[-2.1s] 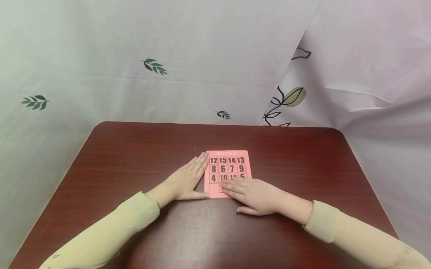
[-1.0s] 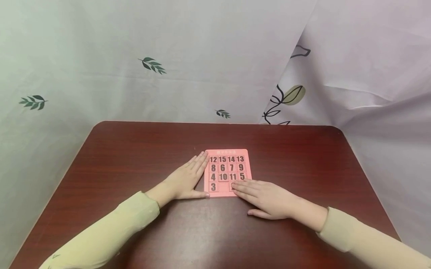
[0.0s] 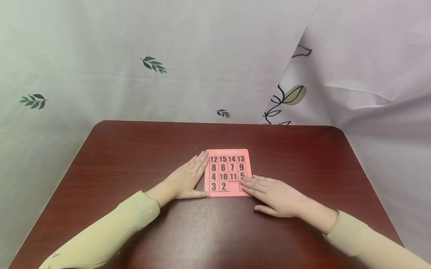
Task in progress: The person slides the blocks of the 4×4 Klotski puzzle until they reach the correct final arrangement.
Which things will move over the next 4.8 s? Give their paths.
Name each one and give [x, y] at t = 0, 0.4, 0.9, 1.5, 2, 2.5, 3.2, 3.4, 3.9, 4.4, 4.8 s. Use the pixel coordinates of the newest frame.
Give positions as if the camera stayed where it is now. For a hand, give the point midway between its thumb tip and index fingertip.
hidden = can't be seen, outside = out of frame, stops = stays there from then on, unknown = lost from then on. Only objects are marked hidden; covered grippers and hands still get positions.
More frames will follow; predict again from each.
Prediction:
pink number 1 tile: [244, 186] [240, 187] [234, 187] stops
pink number 5 tile: [242, 176] [242, 176] [243, 177] [244, 185] stops
pink number 9 tile: [242, 167] [242, 167] [242, 167] [242, 167] [241, 167] [242, 174] stops
pink number 13 tile: [240, 158] [240, 158] [240, 158] [240, 158] [240, 158] [240, 158] [241, 159] [241, 161] [242, 167] stops
pink number 14 tile: [232, 158] [232, 158] [232, 158] [232, 158] [232, 158] [232, 158] [232, 158] [232, 158] [232, 158] [236, 159] [241, 158]
right hand: [245, 200] [243, 200] [242, 193] [247, 198] [245, 186] [245, 187] [242, 170] [241, 172] [239, 175] [233, 170] [236, 169]

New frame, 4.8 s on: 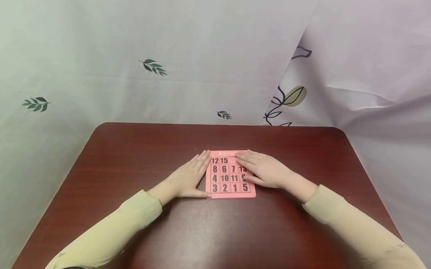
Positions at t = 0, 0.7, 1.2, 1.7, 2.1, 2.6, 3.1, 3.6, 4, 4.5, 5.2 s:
pink number 3 tile: [215, 188] [215, 188] [215, 188] [215, 188] [215, 188] [215, 188] [215, 188] [215, 188] [215, 188] [215, 188] [215, 179]
pink number 15 tile: [224, 161] [233, 160] hidden hidden hidden hidden hidden [233, 160] stops
pink number 12 tile: [215, 161] [215, 161] [215, 161] [222, 161] stops
pink number 8 tile: [215, 170] [215, 170] [215, 170] [215, 170] [215, 170] [215, 168] [215, 160] stops
pink number 4 tile: [215, 179] [215, 179] [215, 179] [215, 179] [215, 179] [215, 179] [215, 179] [215, 178] [215, 169] stops
right hand: [237, 170] [229, 170] [221, 170] [219, 171] [222, 172] [215, 177] [215, 170] [216, 191] [215, 181] [216, 200] [219, 194]

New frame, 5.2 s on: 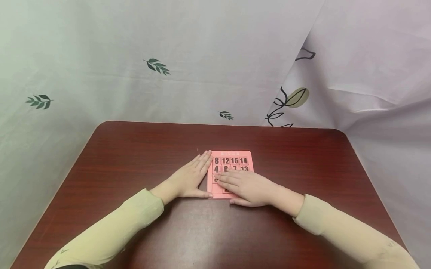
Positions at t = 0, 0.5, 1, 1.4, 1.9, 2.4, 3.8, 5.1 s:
pink number 1 tile: hidden hidden hidden [237, 188] [227, 188] stops
pink number 5 tile: hidden hidden hidden hidden hidden [247, 188] [237, 189] [237, 189]
pink number 9 tile: [245, 178] [245, 178] [245, 178] [245, 178] [245, 178] [245, 178] [247, 188] [247, 188]
right hand: [220, 194] [226, 201] [227, 201] [240, 204] [232, 204] [250, 202] [252, 197] [245, 170]

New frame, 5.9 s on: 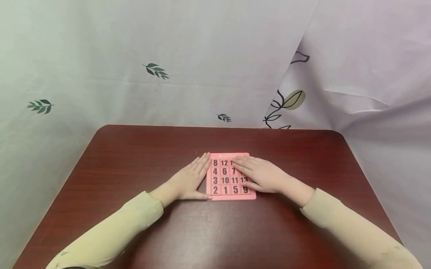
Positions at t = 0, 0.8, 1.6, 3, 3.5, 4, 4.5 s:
pink number 3 tile: [215, 181] [215, 181] [215, 181] [215, 181] [215, 181] [216, 180] [216, 171]
pink number 12 tile: [224, 163] [224, 163] [233, 162] stops
pink number 4 tile: [215, 172] [215, 172] [215, 172] [215, 171] [216, 163] stops
right hand: [235, 176] [235, 172] [232, 174] [217, 183] [215, 174] [217, 194] [215, 183]

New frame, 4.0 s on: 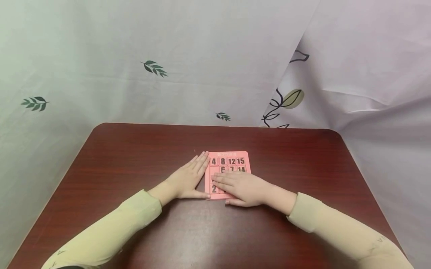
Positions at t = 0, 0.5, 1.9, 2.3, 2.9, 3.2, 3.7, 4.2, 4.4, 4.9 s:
pink number 3 tile: [214, 179] [214, 170] stops
pink number 1 tile: hidden hidden [224, 189] [218, 189] stops
pink number 5 tile: hidden hidden hidden hidden hidden [234, 189] [226, 188] stops
pink number 9 tile: hidden hidden hidden hidden hidden hidden hidden [244, 188] [236, 188] [234, 189]
right hand: [216, 193] [214, 182] [225, 200] [221, 202] [232, 201] [236, 202] [229, 202] [245, 203] [239, 203] [241, 194]

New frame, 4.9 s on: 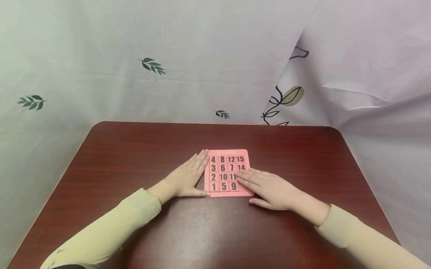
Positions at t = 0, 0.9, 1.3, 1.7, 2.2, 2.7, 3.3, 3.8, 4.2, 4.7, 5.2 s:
pink number 13 tile: [242, 177] [243, 187] stops
pink number 14 tile: [241, 167] [241, 167] [241, 168] [243, 177] [242, 177] [242, 177] [242, 177] [242, 177] hidden hidden hidden
pink number 15 tile: [240, 159] [240, 159] [240, 159] [240, 159] [240, 159] [241, 168] [241, 168] [241, 168] hidden hidden hidden
right hand: [240, 192] [246, 200] [241, 180] [244, 191] [240, 170] [241, 179] [232, 170] [231, 169] [223, 171] [224, 170] [213, 170]

